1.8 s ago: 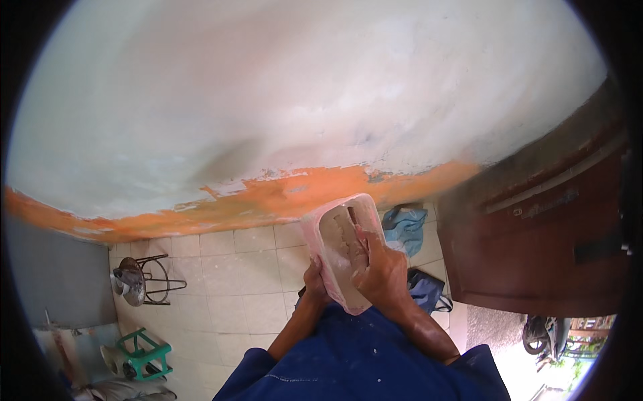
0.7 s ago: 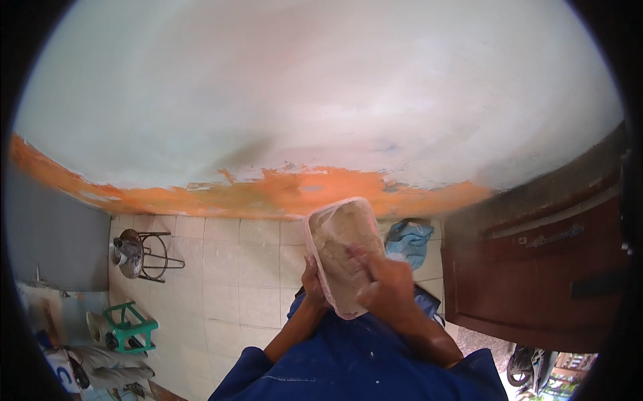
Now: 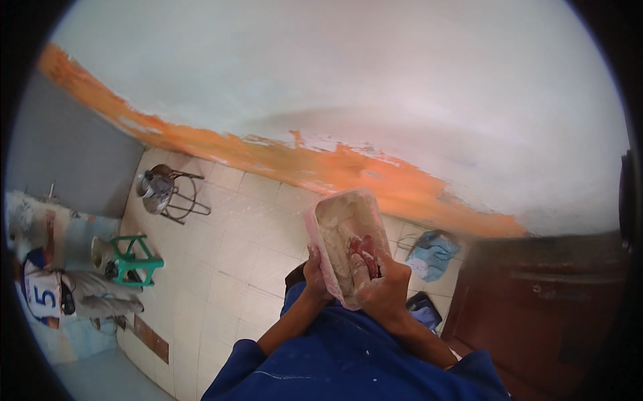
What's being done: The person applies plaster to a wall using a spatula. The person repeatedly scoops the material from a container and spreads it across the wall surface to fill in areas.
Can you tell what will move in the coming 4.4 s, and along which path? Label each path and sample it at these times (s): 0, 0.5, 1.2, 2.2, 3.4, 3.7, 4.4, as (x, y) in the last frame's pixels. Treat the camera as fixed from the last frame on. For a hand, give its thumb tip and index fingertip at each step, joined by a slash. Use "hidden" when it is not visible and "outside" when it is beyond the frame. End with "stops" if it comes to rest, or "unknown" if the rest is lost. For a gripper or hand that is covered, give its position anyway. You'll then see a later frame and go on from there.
pink rectangular plaster tub: (349, 246) (228, 228) (141, 191) (115, 164) (115, 210) (127, 207) (127, 190)
red-handled plaster spatula: (360, 256) (197, 232) (117, 176) (97, 154) (119, 207) (130, 204) (129, 183)
clear plastic cup: hidden (159, 187) (159, 187) hidden (157, 190) (160, 195) (127, 175)
left hand: (302, 245)/(336, 230) (199, 239)/(211, 220) (126, 199)/(139, 184) (108, 167)/(117, 158) (113, 208)/(120, 203) (119, 207)/(127, 201) (120, 192)/(127, 185)
right hand: (360, 262)/(365, 252) (197, 235)/(200, 231) (119, 181)/(118, 175) (95, 156)/(98, 152) (152, 184)/(154, 180) (155, 189)/(157, 186) (116, 175)/(113, 170)

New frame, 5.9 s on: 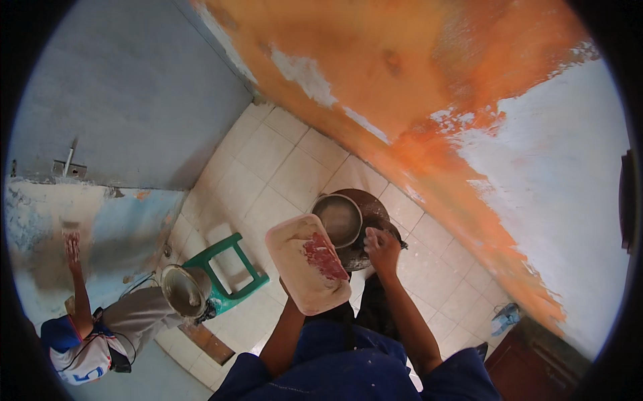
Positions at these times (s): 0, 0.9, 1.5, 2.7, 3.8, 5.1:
pink rectangular plaster tub: (307, 264) (475, 316) (502, 344) (545, 337) (538, 352) (537, 355)
red-handled plaster spatula: (320, 258) (506, 342) (500, 360) (561, 350) (553, 368) (556, 357)
left hand: (293, 257)/(315, 241) (463, 302)/(485, 296) (491, 334)/(507, 331) (546, 325)/(551, 328) (535, 349)/(542, 342) (539, 351)/(542, 340)
right hand: (366, 235)/(368, 233) (495, 356)/(506, 348) (490, 372)/(497, 368) (557, 355)/(557, 357) (550, 371)/(551, 370) (550, 364)/(555, 359)

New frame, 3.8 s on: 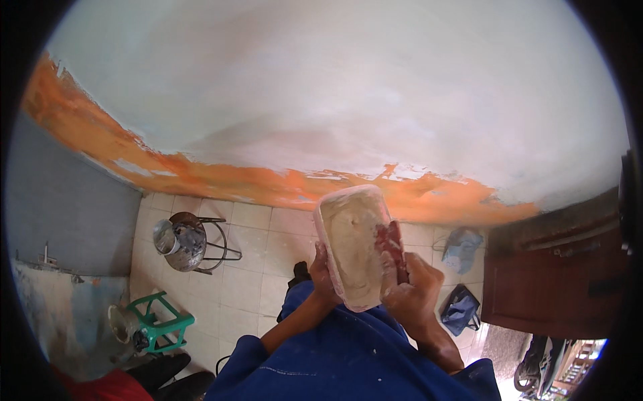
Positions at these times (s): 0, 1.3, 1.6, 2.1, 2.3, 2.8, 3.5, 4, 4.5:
pink rectangular plaster tub: (355, 247) (345, 250) (343, 252) (338, 252) (341, 249) (339, 240) (346, 243) (340, 241) (338, 238)
red-handled plaster spatula: (387, 250) (367, 228) (343, 229) (332, 244) (356, 243) (336, 244) (354, 247) (338, 238) (337, 248)
left hand: (316, 243)/(347, 228) (306, 238)/(338, 226) (303, 244)/(334, 230) (295, 242)/(329, 228) (298, 238)/(327, 226) (305, 237)/(329, 224) (305, 237)/(336, 226) (306, 238)/(328, 220) (305, 239)/(328, 223)
right hand: (389, 259)/(392, 256) (368, 247)/(373, 232) (350, 256)/(349, 236) (344, 257)/(344, 250) (362, 256)/(367, 256) (341, 259)/(346, 256) (354, 258)/(363, 261) (344, 257)/(350, 253) (342, 264)/(350, 265)

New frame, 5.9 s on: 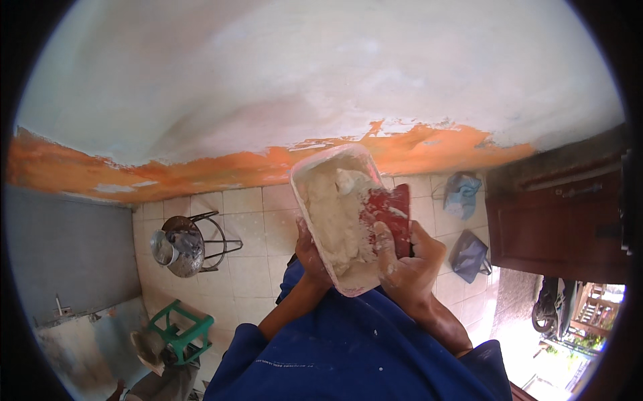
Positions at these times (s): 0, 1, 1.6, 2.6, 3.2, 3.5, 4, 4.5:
pink rectangular plaster tub: (342, 219) (353, 225) (348, 226) (347, 222) (356, 226) stops
red-handled plaster spatula: (382, 219) (358, 211) (376, 208) (375, 213) (371, 213) (383, 216) (387, 211) (382, 227)
left hand: (293, 220)/(330, 193) (302, 225)/(338, 204) (302, 224)/(335, 202) (303, 220)/(337, 200) (309, 221)/(345, 205) (305, 223)/(338, 205) (309, 221)/(344, 203) (310, 225)/(344, 208)
right hand: (382, 226)/(386, 226) (362, 235)/(367, 230) (378, 230)/(382, 225) (375, 227)/(381, 228) (375, 231)/(381, 225) (385, 235)/(392, 225) (388, 225)/(399, 236) (381, 245)/(390, 244)

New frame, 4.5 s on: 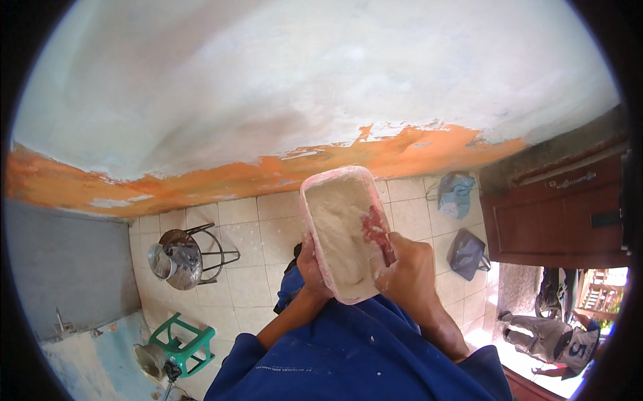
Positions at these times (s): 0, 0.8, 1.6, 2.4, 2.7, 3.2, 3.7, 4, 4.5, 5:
red-handled plaster spatula: (376, 231) (362, 216) (357, 222) (374, 222) (370, 217) (354, 223) (396, 233) (358, 230) (349, 219) (359, 226)
left hand: (305, 232)/(338, 214) (305, 234)/(337, 216) (303, 231)/(337, 213) (298, 228)/(335, 210) (302, 230)/(339, 213) (304, 233)/(340, 218) (304, 220)/(339, 208) (299, 220)/(339, 207) unknown
right hand: (375, 248)/(384, 247) (360, 250)/(365, 231) (360, 237)/(369, 238) (375, 240)/(380, 234) (371, 232)/(379, 230) (361, 245)/(370, 244) (394, 251)/(402, 258) (360, 252)/(365, 237) (352, 243)/(358, 242) (364, 243)/(373, 252)

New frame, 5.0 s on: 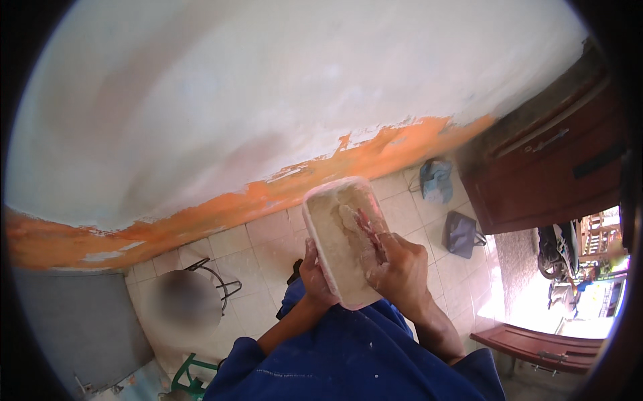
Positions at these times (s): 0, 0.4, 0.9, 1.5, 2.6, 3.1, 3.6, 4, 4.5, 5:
pink rectangular plaster tub: (347, 242) (341, 245) (353, 237) (431, 180) (493, 169) (510, 147) (510, 136) (513, 126) (493, 142) (492, 147)
red-handled plaster spatula: (366, 232) (373, 239) (385, 233) (475, 170) (523, 169) (530, 132) (528, 109) (524, 74) (491, 95) (508, 74)
left hand: (303, 241)/(339, 223) (296, 244)/(335, 226) (314, 234)/(345, 218) (415, 186)/(427, 169) (484, 169)/(487, 159) (505, 149)/(502, 137) (504, 135)/(505, 125) (508, 128)/(509, 118) (489, 149)/(488, 135) (490, 154)/(486, 140)
right hand: (374, 246)/(384, 252) (375, 254)/(382, 259) (392, 244)/(396, 237) (482, 184)/(486, 183) (528, 178)/(529, 176) (536, 137)/(530, 129) (533, 117)/(530, 110) (522, 88)/(528, 75) (492, 108)/(491, 95) (505, 88)/(510, 73)

